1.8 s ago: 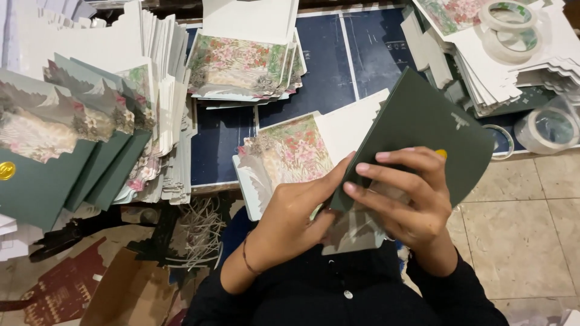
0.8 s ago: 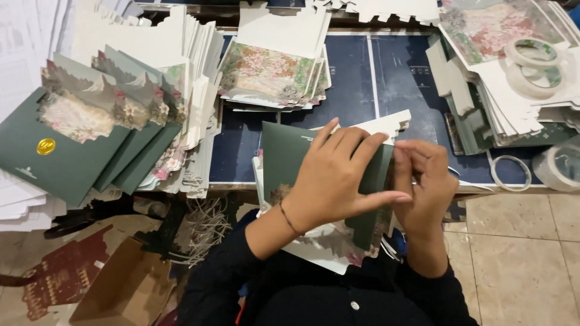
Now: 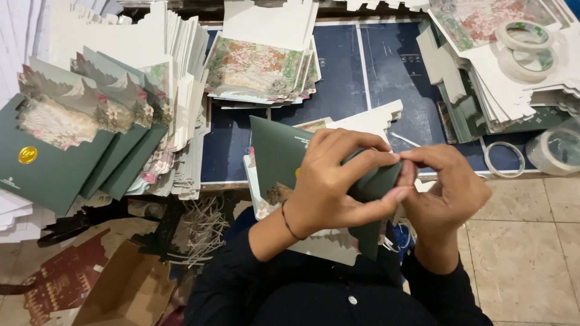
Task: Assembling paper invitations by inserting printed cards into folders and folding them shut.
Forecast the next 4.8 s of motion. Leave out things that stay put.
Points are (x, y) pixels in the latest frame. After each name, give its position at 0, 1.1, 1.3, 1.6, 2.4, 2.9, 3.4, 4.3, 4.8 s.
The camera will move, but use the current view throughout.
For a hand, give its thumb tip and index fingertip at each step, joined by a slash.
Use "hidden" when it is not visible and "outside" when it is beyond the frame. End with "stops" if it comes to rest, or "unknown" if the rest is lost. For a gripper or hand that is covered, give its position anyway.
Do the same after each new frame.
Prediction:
green floral invitation folder with gold seal: (322, 186) (314, 190) (314, 196) (314, 196) (313, 163) (301, 161) (127, 95) (45, 139) (45, 139)
green floral invitation folder with gold seal: (261, 50) (261, 50) (261, 50) (261, 50) (261, 50) (261, 50) (261, 50) (260, 55) (272, 60)
left hand: (407, 192)/(395, 163) (352, 154)/(352, 129) (345, 139)/(355, 126) (348, 139)/(351, 131) (375, 167)/(401, 151) (356, 167)/(386, 144) (67, 131)/(36, 111) (200, 104)/(191, 79) (236, 48)/(227, 25)
right hand: (404, 154)/(404, 154) (367, 205)/(376, 171) (368, 208)/(378, 175) (372, 218)/(373, 175) (387, 194)/(410, 145) (359, 219)/(378, 139) (334, 86)/(329, 60) (294, 101)/(293, 106) (306, 113)/(300, 114)

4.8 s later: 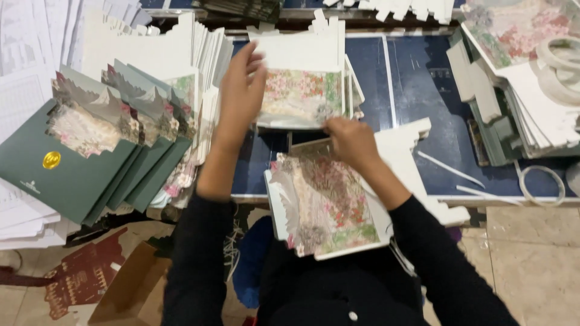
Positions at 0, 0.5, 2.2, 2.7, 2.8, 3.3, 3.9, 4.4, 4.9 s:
green floral invitation folder with gold seal: (68, 152) (68, 152) (68, 152) (68, 152) (68, 152) (68, 152) (68, 152) (76, 128) hidden
green floral invitation folder with gold seal: (297, 77) (310, 63) (284, 66) (392, 49) (392, 59) (389, 111) (386, 175) (402, 184) (423, 167)
stack of unfolded floral invitation sheets: (304, 92) (304, 92) (304, 92) (292, 135) (292, 136) (290, 127) stops
left hand: (263, 68)/(255, 44) (273, 12)/(270, 14) (352, 111)/(356, 83) (248, 137)/(296, 111) (245, 139)/(277, 110) (318, 119)/(320, 104) (312, 176)/(322, 131) (99, 170)/(58, 182) (287, 139)/(303, 132)
right hand: (328, 130)/(323, 131) (334, 133)/(327, 126) (332, 57)/(347, 65) (468, 8)/(480, 1) unknown

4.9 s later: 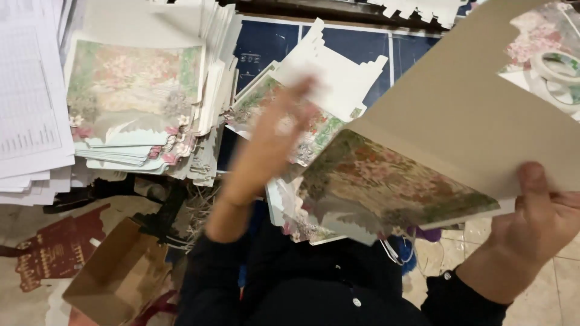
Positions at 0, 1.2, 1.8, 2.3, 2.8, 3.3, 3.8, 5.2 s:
green floral invitation folder with gold seal: (440, 149) (452, 161) (441, 209) (433, 217) (463, 191) (483, 172) (454, 171) (369, 185)
left hand: (316, 105)/(324, 106) (416, 127)/(426, 109) (466, 176)/(470, 159) (460, 184)/(477, 164) (410, 197)/(432, 177) (415, 199)/(437, 171) (382, 184)/(390, 147) (477, 173)/(472, 148)
right hand: (527, 161)/(552, 146) (551, 213)/(513, 180) (515, 170)/(511, 160) (509, 171)/(515, 165) outside (441, 211)/(453, 179) (473, 168)/(487, 166) (482, 181)/(476, 147)

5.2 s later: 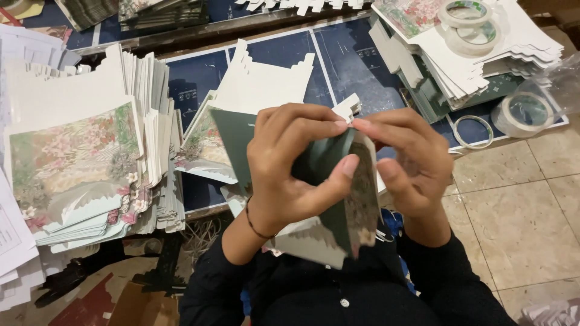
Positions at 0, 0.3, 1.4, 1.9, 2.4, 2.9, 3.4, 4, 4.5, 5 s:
green floral invitation folder with gold seal: (304, 186) (298, 190) (289, 190) (295, 151) (291, 150) (291, 172) (30, 186) (51, 209) stops
green floral invitation folder with gold seal: (254, 100) (254, 100) (254, 100) (254, 100) (254, 100) (254, 100) (242, 114) (259, 53) (385, 31) (313, 93)
stack of unfolded floral invitation sheets: (217, 127) (217, 127) (217, 127) (217, 127) (217, 127) (217, 127) (217, 127) (241, 137) (248, 137) (250, 133)
left hand: (354, 155)/(342, 135) (361, 155)/(345, 130) (308, 129)/(307, 117) (348, 153)/(352, 120) (355, 147)/(370, 126) (237, 165)/(208, 115) outside (263, 139)/(265, 120) (266, 150)/(263, 128) (172, 58)/(227, 45)
right hand: (375, 157)/(363, 126) (358, 155)/(365, 123) (365, 206)/(361, 163) (371, 172)/(384, 125) (370, 187)/(379, 133) (351, 140)/(331, 105) (291, 147)/(263, 136) (315, 82)/(308, 76) outside (382, 132)/(372, 129)

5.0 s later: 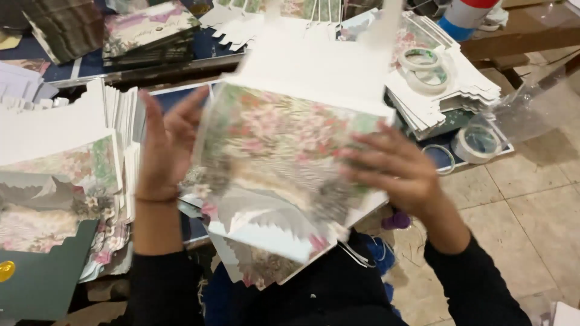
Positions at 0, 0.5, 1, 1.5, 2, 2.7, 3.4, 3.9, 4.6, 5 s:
green floral invitation folder with gold seal: (295, 136) (352, 165) (384, 175) (430, 180) (389, 207) (355, 224) (365, 223) (376, 201) (374, 192) (380, 189)
left hand: (163, 102)/(214, 89) (246, 152)/(256, 136) (267, 167)/(270, 178) (284, 194)/(292, 183) (298, 170)/(296, 150) (325, 183)/(328, 167) (335, 207)/(331, 185) (318, 221)/(323, 201) (313, 217)/(322, 191) (317, 245)/(327, 198)
right hand: (357, 168)/(348, 166) (439, 148)/(474, 99) (455, 171)/(469, 155) (489, 180)/(493, 170) (445, 176)/(380, 170) (352, 164)/(349, 155) (380, 157)/(382, 156) (388, 140)/(396, 129) (339, 224)/(335, 201) (334, 224)/(327, 225)

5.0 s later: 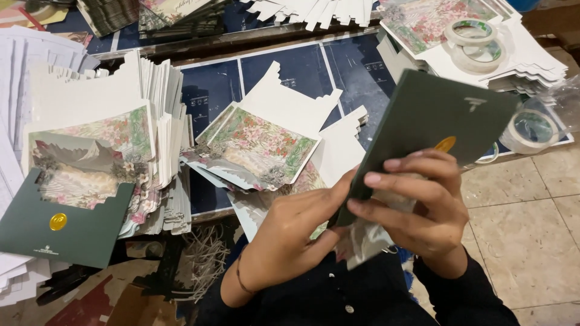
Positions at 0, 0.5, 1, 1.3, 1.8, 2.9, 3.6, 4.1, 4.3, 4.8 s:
green floral invitation folder with gold seal: (421, 154) (356, 158) (304, 186) (308, 193) (328, 211) (319, 209) (324, 215) (320, 218) (321, 223) (325, 230)
left hand: (339, 221)/(355, 173) (267, 185)/(261, 145) (360, 156)/(353, 115) (385, 176)/(367, 143) (363, 169)/(364, 163) (376, 202)/(365, 155) (383, 198)/(366, 155) (366, 193)/(356, 156) (360, 194)/(358, 162) (354, 171)/(356, 158)
right hand: (360, 200)/(352, 200) (501, 108)/(494, 79) (382, 148)/(378, 134) (384, 158)/(380, 147) (377, 179)/(370, 168) (385, 180)/(376, 163) (376, 186)/(388, 155) (369, 216)/(378, 181) (373, 219)/(380, 186) (384, 222)/(380, 191)

